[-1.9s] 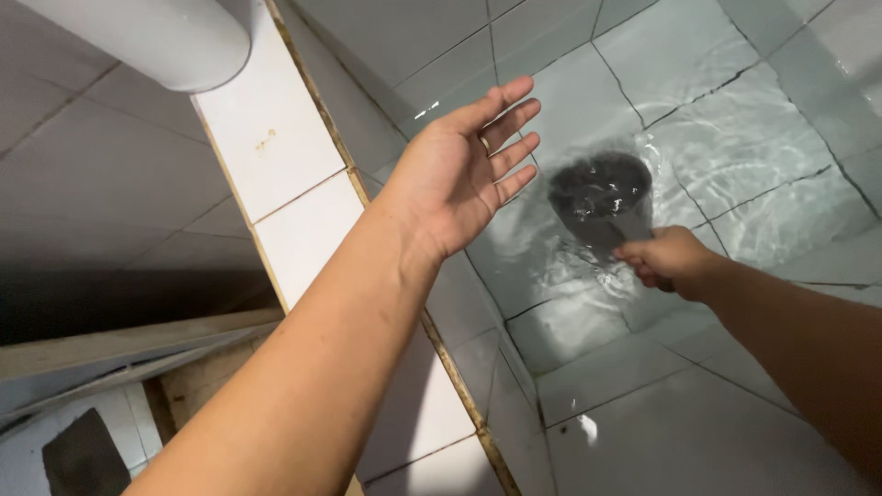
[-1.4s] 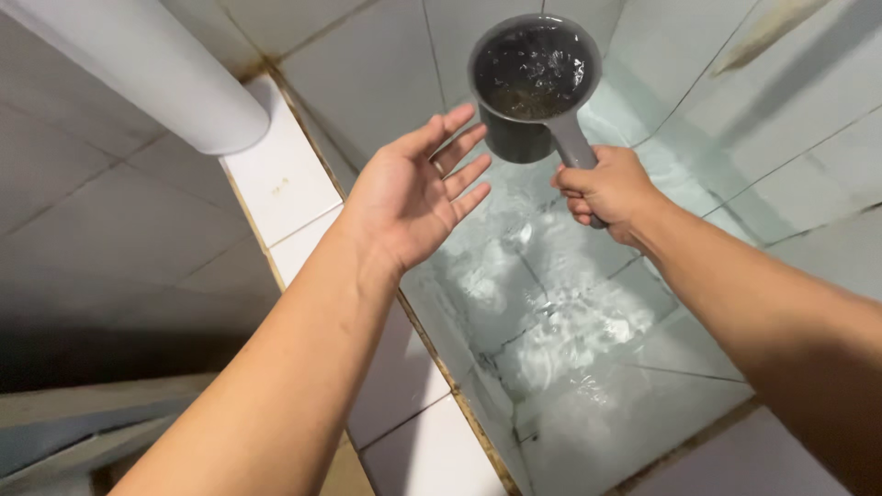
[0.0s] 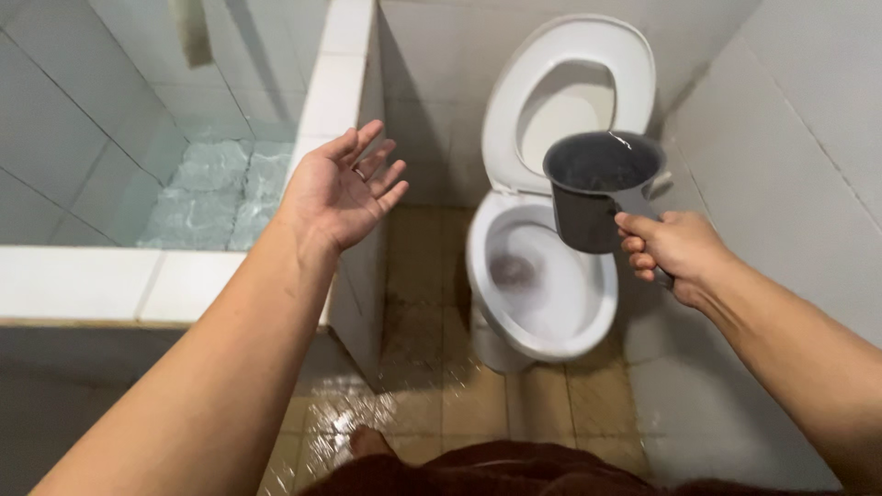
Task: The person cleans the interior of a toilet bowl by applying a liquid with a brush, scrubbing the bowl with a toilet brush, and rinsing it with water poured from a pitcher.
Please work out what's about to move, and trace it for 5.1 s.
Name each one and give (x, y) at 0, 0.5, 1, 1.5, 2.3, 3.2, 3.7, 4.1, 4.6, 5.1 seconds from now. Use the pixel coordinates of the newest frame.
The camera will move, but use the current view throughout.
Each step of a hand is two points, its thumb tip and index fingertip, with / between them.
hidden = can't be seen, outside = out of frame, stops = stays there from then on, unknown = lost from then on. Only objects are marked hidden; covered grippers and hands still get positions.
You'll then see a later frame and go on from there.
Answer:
gray plastic water dipper: (601, 187) (649, 302) (606, 233) (636, 149) (641, 229) (514, 61) (142, 52) (126, 51) (181, 89) (284, 120)
left hand: (351, 132)/(382, 124) (407, 247)/(428, 234) (398, 217)/(416, 207) (403, 131)/(421, 126) (447, 201)/(467, 192) (241, 215)/(274, 199) outside/(5, 131) outside outside outside
right hand: (621, 219)/(636, 229) (665, 314)/(685, 328) (616, 249)/(635, 257) (630, 171)/(647, 186) (670, 282)/(672, 285) (522, 129)/(510, 137) (227, 130)/(218, 127) (188, 85)/(204, 95) (217, 106)/(228, 113) (315, 143)/(323, 138)

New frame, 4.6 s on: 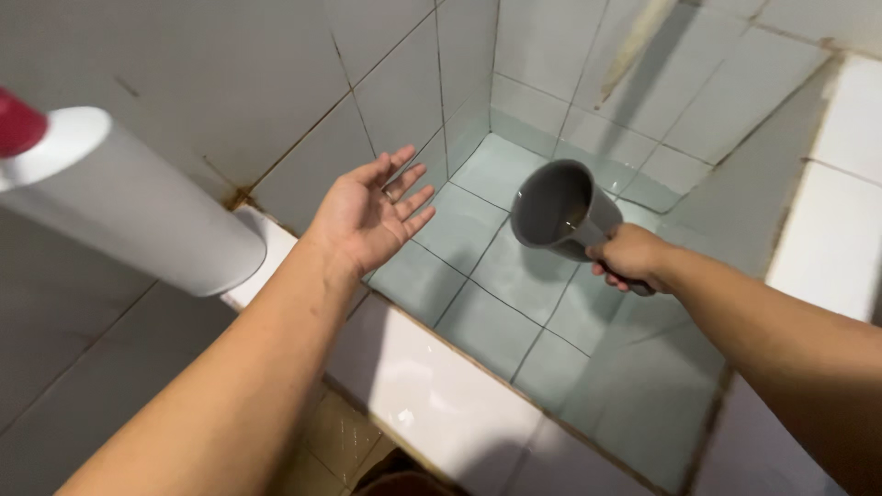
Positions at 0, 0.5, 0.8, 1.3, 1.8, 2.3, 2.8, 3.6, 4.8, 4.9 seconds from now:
gray plastic water dipper: (564, 209) (614, 232) (574, 276) (515, 226) (745, 187) outside outside outside (714, 148) (668, 173)
left hand: (384, 158)/(416, 150) (394, 156)/(421, 151) (391, 161)/(419, 156) (383, 163)/(416, 155) (527, 173)/(566, 170) outside outside outside (481, 168)/(512, 167) (459, 168)/(487, 168)
right hand: (592, 252)/(593, 258) (634, 281)/(645, 278) (593, 324)/(611, 320) (540, 296)/(555, 297) (726, 290)/(741, 291) outside outside outside (747, 306)/(744, 293) (707, 301)/(701, 284)

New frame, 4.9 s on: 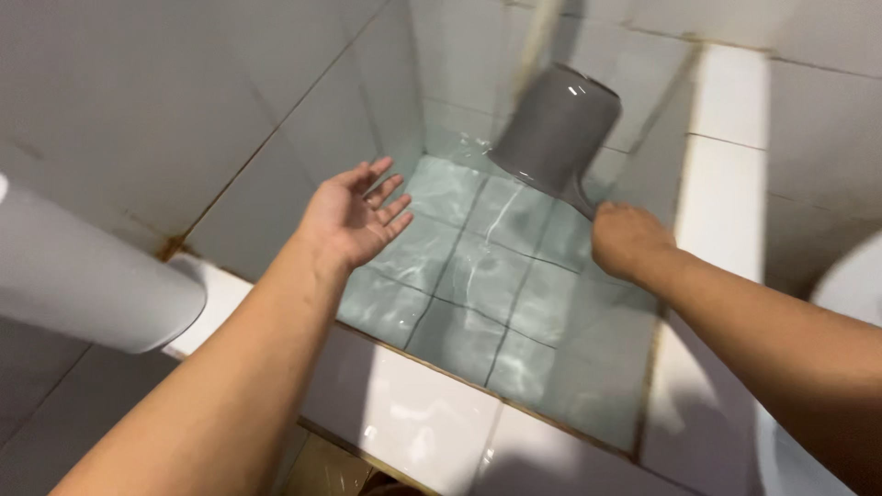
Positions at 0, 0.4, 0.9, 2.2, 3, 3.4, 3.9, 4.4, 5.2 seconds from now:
gray plastic water dipper: (557, 131) (547, 182) (504, 258) (806, 68) outside outside outside outside (568, 211)
left hand: (366, 165)/(394, 160) (321, 165)/(350, 159) (304, 177)/(332, 170) (544, 87)/(582, 88) (877, 237)/outside (848, 251)/(876, 271) (848, 237)/(879, 253) (724, 202)/(759, 210) (375, 169)/(410, 167)
right hand: (614, 233)/(609, 220) (575, 251)/(580, 251) (524, 298)/(533, 289) (821, 202)/(844, 205) outside outside outside outside (586, 268)/(610, 280)

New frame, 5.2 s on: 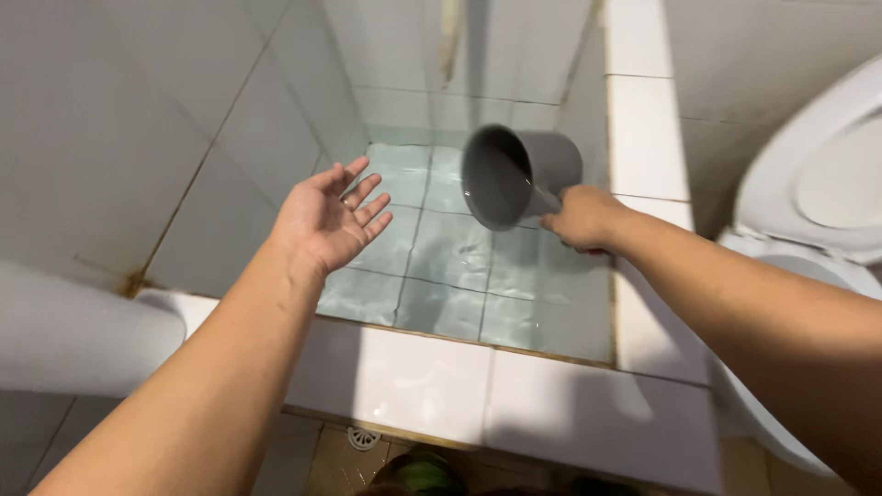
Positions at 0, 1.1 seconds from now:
gray plastic water dipper: (518, 175) (422, 224)
left hand: (338, 167)/(369, 160) (258, 164)/(281, 151)
right hand: (544, 221)/(566, 228) (457, 250)/(466, 250)

